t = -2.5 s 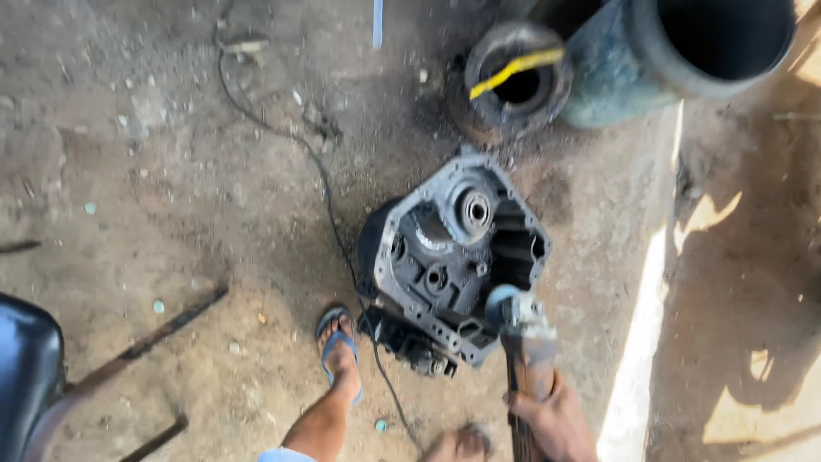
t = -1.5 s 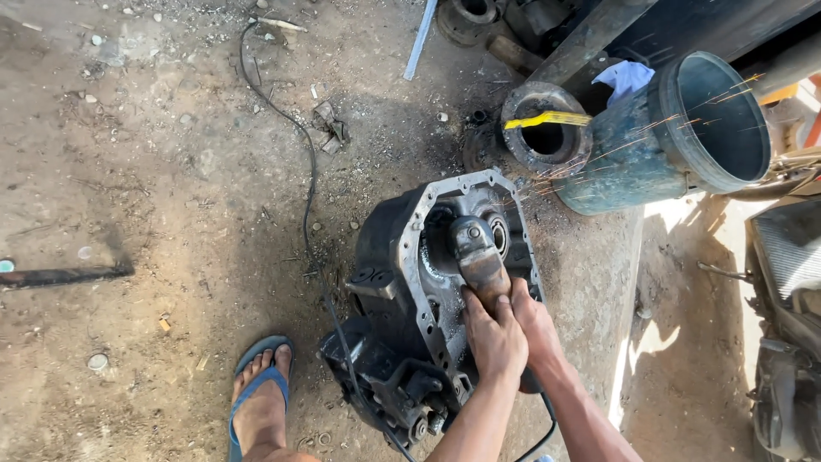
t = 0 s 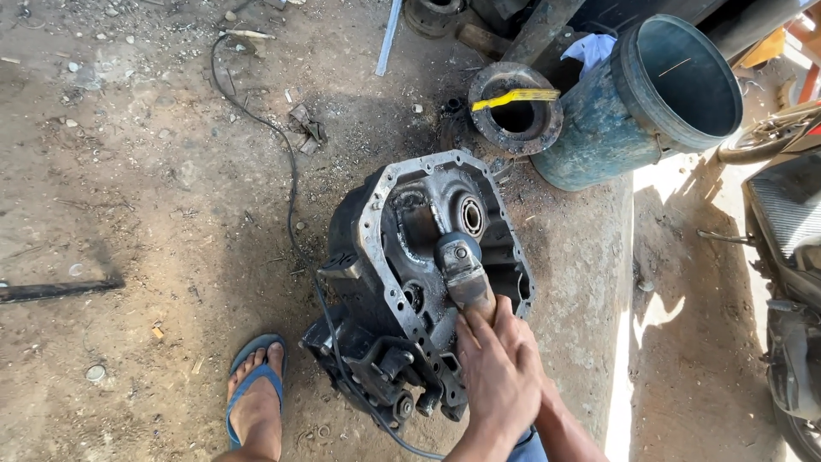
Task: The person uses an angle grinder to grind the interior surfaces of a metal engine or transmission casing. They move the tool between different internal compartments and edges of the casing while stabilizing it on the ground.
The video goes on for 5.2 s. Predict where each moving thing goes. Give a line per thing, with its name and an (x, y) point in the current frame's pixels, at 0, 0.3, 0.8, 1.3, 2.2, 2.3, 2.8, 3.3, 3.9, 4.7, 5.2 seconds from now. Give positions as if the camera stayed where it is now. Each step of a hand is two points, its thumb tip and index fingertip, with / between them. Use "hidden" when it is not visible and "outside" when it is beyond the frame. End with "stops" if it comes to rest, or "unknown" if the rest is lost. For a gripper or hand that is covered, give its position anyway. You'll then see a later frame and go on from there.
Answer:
corded orange angle grinder: (475, 298) (451, 287) (462, 291) (466, 294) (454, 284) (456, 291) (427, 260) (430, 252) (438, 264) (436, 266) (427, 257)
left hand: (525, 344)/(465, 310) (573, 395)/(534, 316) (541, 413)/(517, 333) (357, 227)/(304, 178) (361, 243)/(315, 185) (357, 242)/(310, 183) (366, 242)/(324, 180) (374, 239)/(327, 178) (381, 241)/(335, 179) (395, 243)/(351, 185) (391, 245)/(347, 186)
right hand: (477, 327)/(481, 328) (471, 338)/(480, 333) (451, 314)/(470, 301) (455, 325)/(477, 303) (445, 317)/(472, 289) (449, 320)/(475, 293) (424, 294)/(449, 263) (437, 266)/(445, 265) (436, 293)/(456, 271) (430, 301)/(457, 267) (427, 287)/(447, 263)

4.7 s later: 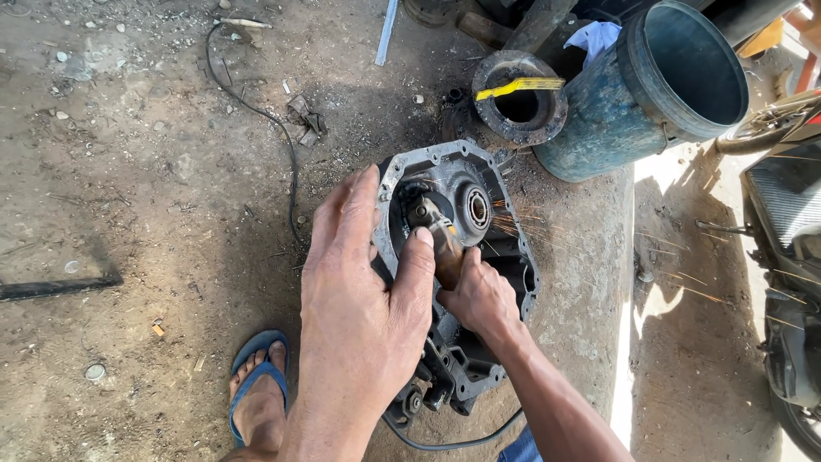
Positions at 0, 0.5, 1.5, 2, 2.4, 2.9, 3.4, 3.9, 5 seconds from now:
corded orange angle grinder: (448, 259) (437, 250) (434, 250) (435, 249) (438, 255) (464, 285) (443, 262) (434, 243) (454, 288)
left hand: (420, 234)/(371, 172) (415, 236)/(366, 174) (403, 235)/(354, 171) (415, 235)/(366, 173) (414, 237)/(366, 173) (404, 237)/(355, 170) (416, 239)/(370, 171) stops
right hand: (442, 295)/(469, 260) (437, 280)/(458, 256) (438, 282)/(456, 257) (439, 270)/(452, 258) (436, 286)/(466, 245) (459, 320)/(482, 293) (444, 302)/(464, 262) (439, 274)/(455, 240) (462, 311)/(470, 279)

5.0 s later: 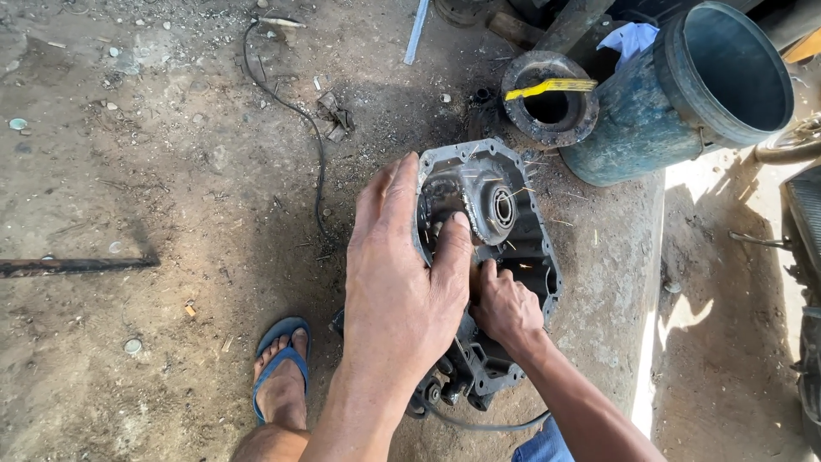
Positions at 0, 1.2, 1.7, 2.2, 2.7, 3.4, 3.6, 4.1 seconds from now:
corded orange angle grinder: (475, 282) (503, 321) (492, 315) (491, 316) (489, 314) (487, 312) (483, 314) (491, 316)
left hand: (453, 219)/(411, 155) (492, 225)/(441, 163) (486, 225)/(437, 166) (488, 227)/(442, 169) (489, 227)/(448, 169) (491, 232)/(448, 169) (489, 236)/(451, 172) (485, 240)/(448, 175)
right hand: (482, 306)/(491, 275) (489, 314)/(495, 317) (475, 305)/(481, 308) (477, 310)/(486, 311) (475, 313)/(483, 310) (473, 314)/(477, 309) (472, 319)/(478, 312) (479, 322)/(486, 316)

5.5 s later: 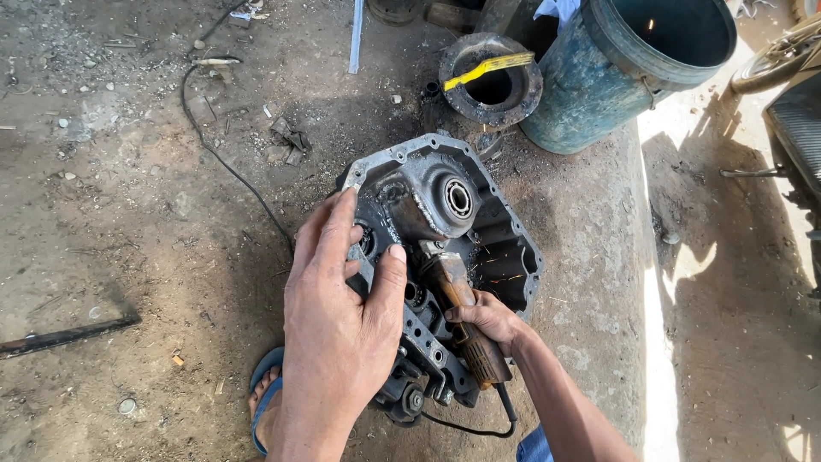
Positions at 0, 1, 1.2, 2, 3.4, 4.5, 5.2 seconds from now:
corded orange angle grinder: (462, 312) (489, 312) (486, 308) (484, 310) (469, 299) stops
left hand: (396, 249)/(352, 191) (416, 252)/(376, 195) (413, 253)/(374, 195) (412, 254)/(373, 195) (401, 250)/(358, 191) (407, 247)/(365, 189) (412, 247)/(371, 188)
right hand: (447, 318)/(452, 310) (476, 327)/(481, 306) (472, 320)/(478, 298) (468, 319)/(477, 303) (460, 328)/(481, 305) stops

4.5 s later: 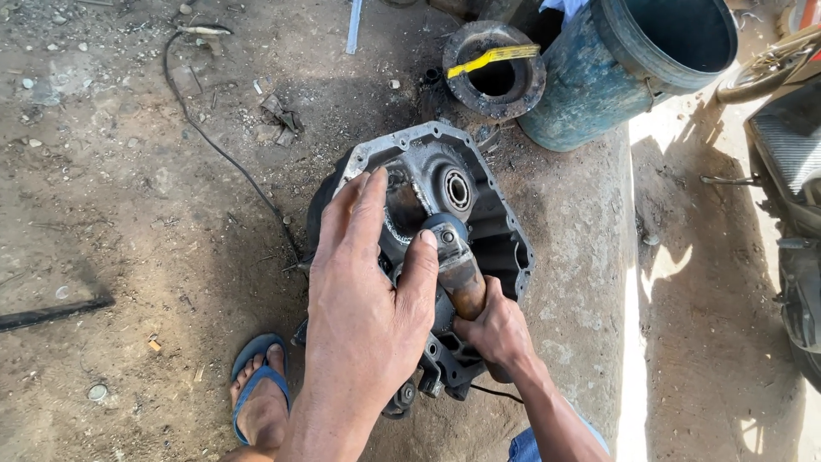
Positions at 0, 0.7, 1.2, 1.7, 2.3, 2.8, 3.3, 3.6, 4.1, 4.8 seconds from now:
corded orange angle grinder: (467, 294) (469, 290) (458, 295) (449, 287) (446, 277) (436, 266) (444, 272) (438, 255) (426, 250) (443, 259)
left hand: (423, 235)/(379, 170) (428, 235)/(385, 170) (415, 233)/(372, 164) (404, 224)/(360, 158) (401, 220)/(354, 153) (403, 218)/(355, 154) (402, 218)/(353, 151) (390, 219)/(340, 154) (378, 218)/(328, 153) (406, 225)/(358, 160)
right hand: (456, 325)/(479, 297) (457, 322)/(477, 298) (448, 328)/(474, 292) (443, 319)/(468, 284) (435, 308)/(462, 279) (427, 303)/(453, 281) (431, 305)/(461, 283) (425, 288)/(455, 267) (416, 284)/(447, 261) (432, 283)/(452, 264)

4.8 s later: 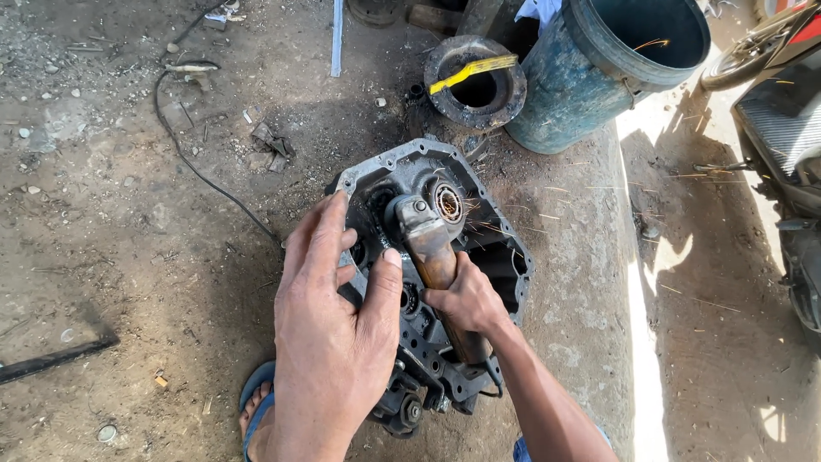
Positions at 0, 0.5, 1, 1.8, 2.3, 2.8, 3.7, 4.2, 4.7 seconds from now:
corded orange angle grinder: (439, 273) (449, 282) (450, 292) (506, 321) (501, 307) (477, 295) (466, 293) (470, 298) (470, 299)
left hand: (389, 253)/(340, 193) (390, 248)/(336, 186) (377, 246)/(326, 190) (408, 261)/(356, 204) (542, 350)/(490, 298) (539, 321)/(465, 282) (524, 325)/(460, 290) (529, 327)/(465, 296) (532, 329)/(467, 300)
right hand: (429, 298)/(448, 277) (441, 313)/(461, 291) (444, 327)/(468, 297) (492, 334)/(504, 321) (473, 299)/(480, 310) (444, 284)/(443, 297) (434, 307)/(440, 315) (438, 305)/(448, 311) (438, 308)/(447, 315)

